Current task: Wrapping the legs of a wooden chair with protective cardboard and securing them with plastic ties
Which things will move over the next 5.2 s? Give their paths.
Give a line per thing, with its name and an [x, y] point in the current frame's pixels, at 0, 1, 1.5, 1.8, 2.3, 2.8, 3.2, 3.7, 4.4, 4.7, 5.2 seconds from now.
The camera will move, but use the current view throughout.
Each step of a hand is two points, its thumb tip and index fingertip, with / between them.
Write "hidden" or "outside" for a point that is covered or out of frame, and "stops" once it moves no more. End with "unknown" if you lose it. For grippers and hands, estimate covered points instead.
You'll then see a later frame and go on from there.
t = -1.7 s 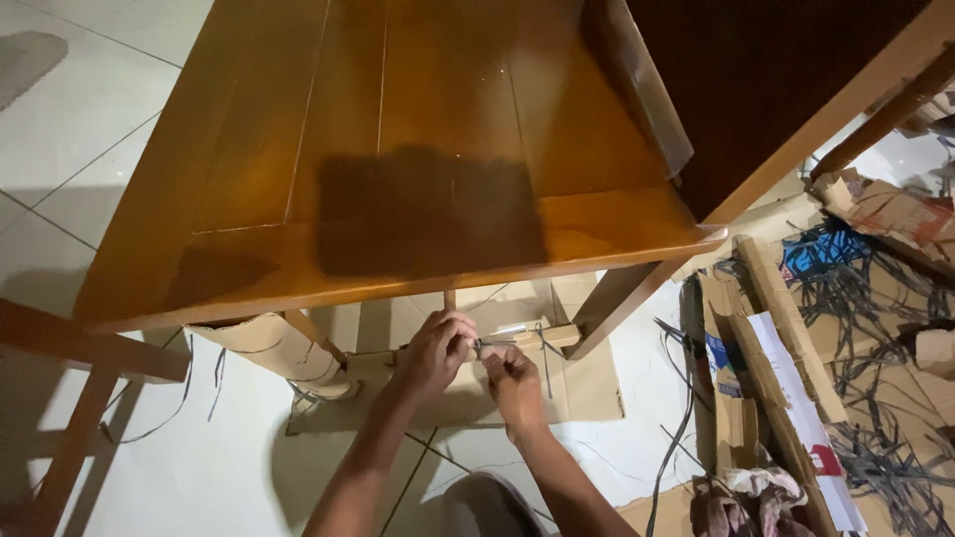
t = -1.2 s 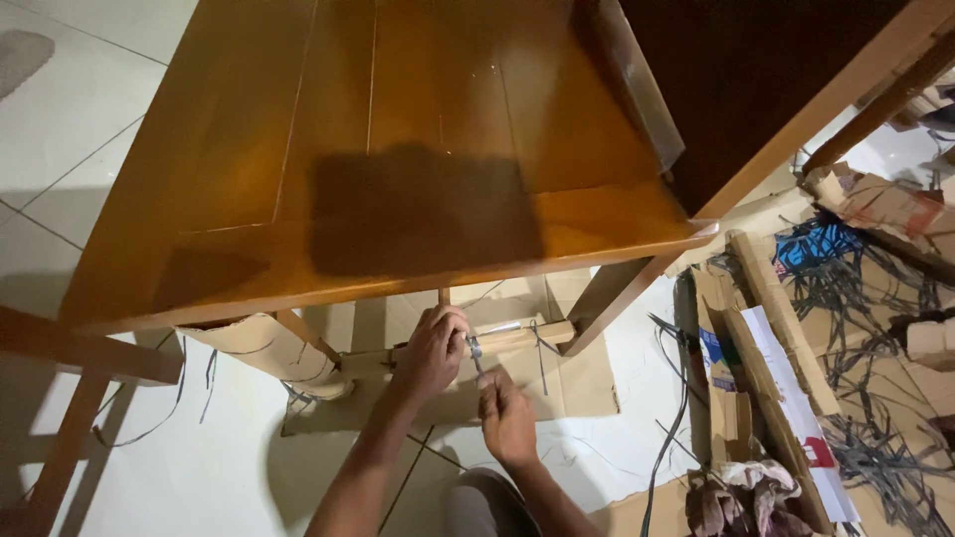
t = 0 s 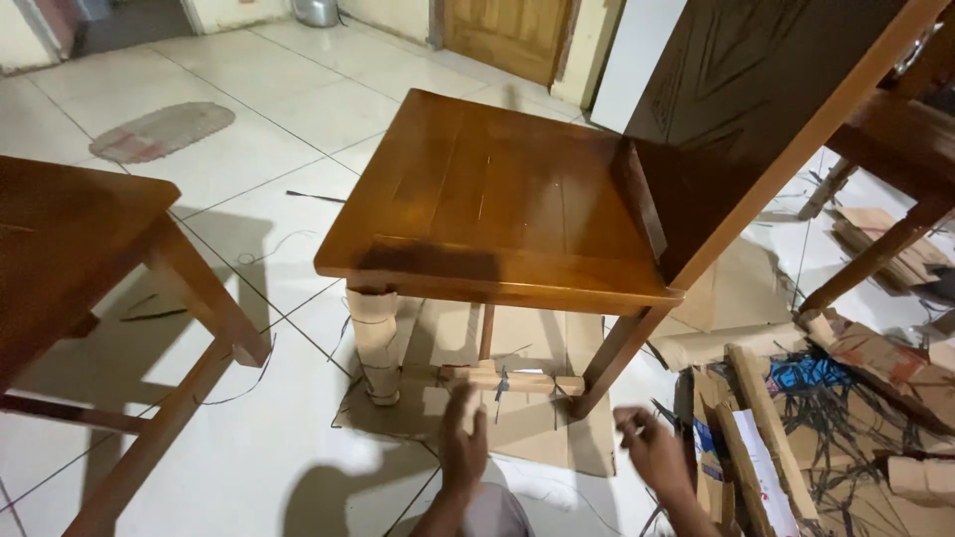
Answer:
varnished wooden chair: [560, 209] [549, 210] [537, 218] [546, 207] [530, 200] [512, 201] [527, 222] stops
curled cardboard sleeve with white and red inside: [758, 470] [758, 470] [758, 470] [758, 470] [758, 470] [758, 470] [790, 515] [787, 462] [763, 479] [784, 450] [762, 526]
left hand: [478, 409]/[472, 386] [449, 374]/[426, 336] [437, 350]/[423, 315] [540, 387]/[530, 349] [574, 387]/[565, 377] [561, 406]/[546, 389] [631, 526]/[635, 509] outside outside outside outside/[639, 523]
right hand: [619, 420]/[613, 421] [580, 346]/[594, 335] [559, 351]/[583, 338] [573, 379]/[586, 358] [578, 492]/[581, 479] [665, 527]/[664, 519] outside [787, 527]/[774, 532] outside/[778, 535] [827, 481]/[813, 520] [791, 496]/outside

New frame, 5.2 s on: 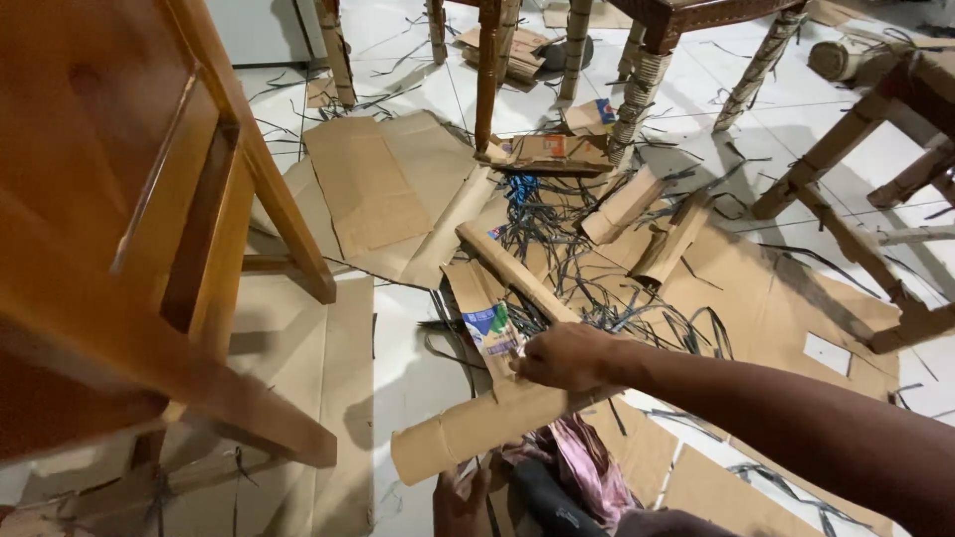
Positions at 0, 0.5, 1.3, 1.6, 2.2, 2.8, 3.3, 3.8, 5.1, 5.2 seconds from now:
curled cardboard sleeve with white and red inside: [500, 418] [493, 309] [457, 338] [471, 372] [498, 323] [444, 348] [313, 421] [266, 437] [274, 423] [274, 421]
left hand: [479, 465]/[462, 443] [456, 298]/[449, 298] [440, 355]/[425, 362] [474, 402]/[452, 407] [490, 358]/[475, 356] [437, 389]/[413, 379] [327, 467]/[303, 468] [281, 420]/[195, 438] [300, 421]/[295, 393] [304, 397]/[270, 383]
right hand: [509, 362]/[541, 381] [515, 289]/[530, 313] [488, 339]/[512, 332] [505, 358]/[530, 358] [532, 304]/[531, 290] [490, 350]/[493, 345] [353, 427]/[339, 391] [308, 431]/[310, 414] [303, 433]/[288, 402] [313, 447]/[295, 409]

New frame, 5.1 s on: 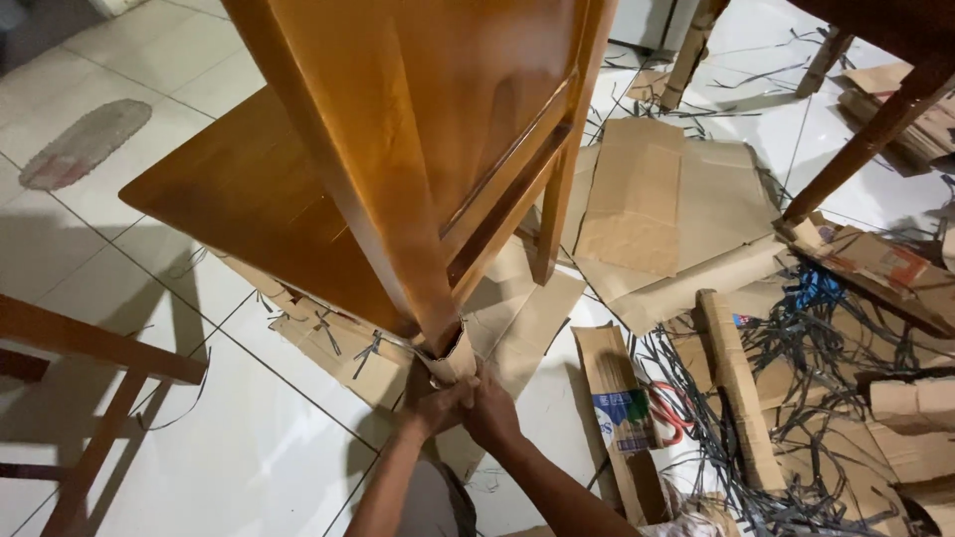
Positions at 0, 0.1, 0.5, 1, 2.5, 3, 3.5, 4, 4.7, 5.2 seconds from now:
cardboard strip with blue and green print: [622, 422] [622, 422] [622, 422] [622, 422] [622, 422] [622, 422] [622, 422] [622, 422] [622, 422] [557, 428]
long black plastic tie: hidden hidden hidden hidden hidden hidden [690, 422] [672, 410] [643, 411] [532, 454]
left hand: [468, 383]/[478, 357] [484, 374]/[468, 345] [469, 373]/[470, 333] [468, 370]/[468, 362] [472, 370]/[467, 379] [471, 380]/[469, 377] [470, 380]/[468, 370] [467, 381]/[453, 357] [473, 377]/[458, 353] [469, 379]/[465, 373]
right hand: [465, 390]/[469, 356] [464, 402]/[470, 363] [459, 399]/[469, 366] [454, 402]/[468, 360] [502, 490]/[506, 483] [547, 502]/[547, 500] [696, 450]/[697, 437] [687, 433]/[683, 420] [651, 424]/[640, 413] [545, 455]/[537, 447]

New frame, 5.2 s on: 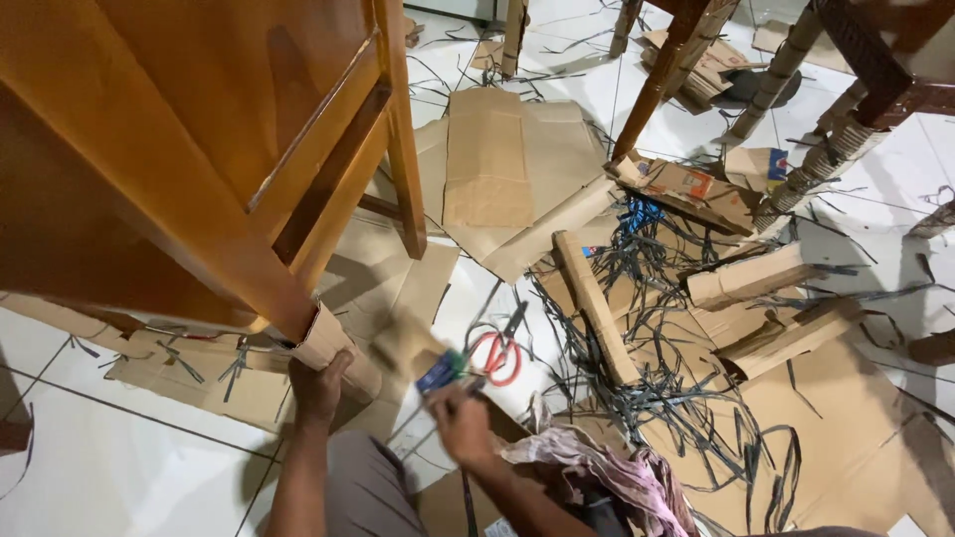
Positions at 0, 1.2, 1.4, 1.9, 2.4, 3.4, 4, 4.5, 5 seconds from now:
curled cardboard sleeve with white and red inside: [337, 354] [333, 351] [333, 351] [332, 369] [331, 375] [328, 377] [327, 378] [309, 383] [312, 378]
cardboard strip with blue and green print: [445, 376] [410, 403] stops
long black plastic tie: [425, 406] [647, 305] [663, 335] [391, 319] [334, 348] [322, 385] [308, 393] [294, 401] [302, 393]
left hand: [349, 352]/[344, 347] [357, 351]/[339, 330] [357, 349]/[340, 330] [351, 364]/[345, 351] [365, 371]/[341, 348] [343, 379]/[337, 348] [344, 393]/[313, 364] [287, 418]/[306, 405] [289, 408]/[299, 392]
right hand: [438, 403]/[429, 399] [639, 355]/[636, 362] [637, 394]/[628, 411] [398, 330]/[394, 329] [326, 348]/[327, 343] [307, 390]/[301, 366] [311, 399]/[293, 375] [301, 397]/[285, 353] [304, 386]/[320, 334]

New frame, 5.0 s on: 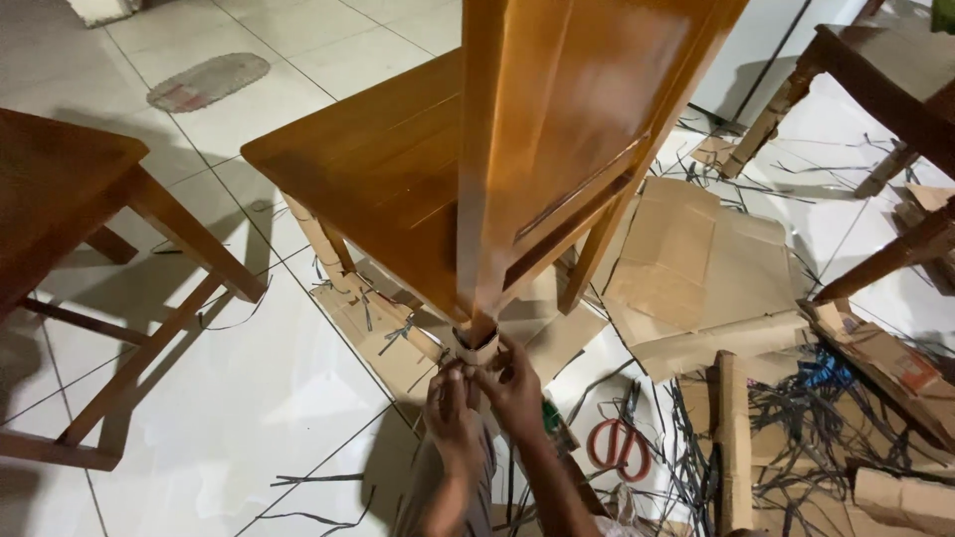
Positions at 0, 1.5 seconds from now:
left hand: [454, 376]/[463, 367] [476, 377]/[481, 372]
right hand: [472, 366]/[495, 331] [477, 407]/[469, 395]

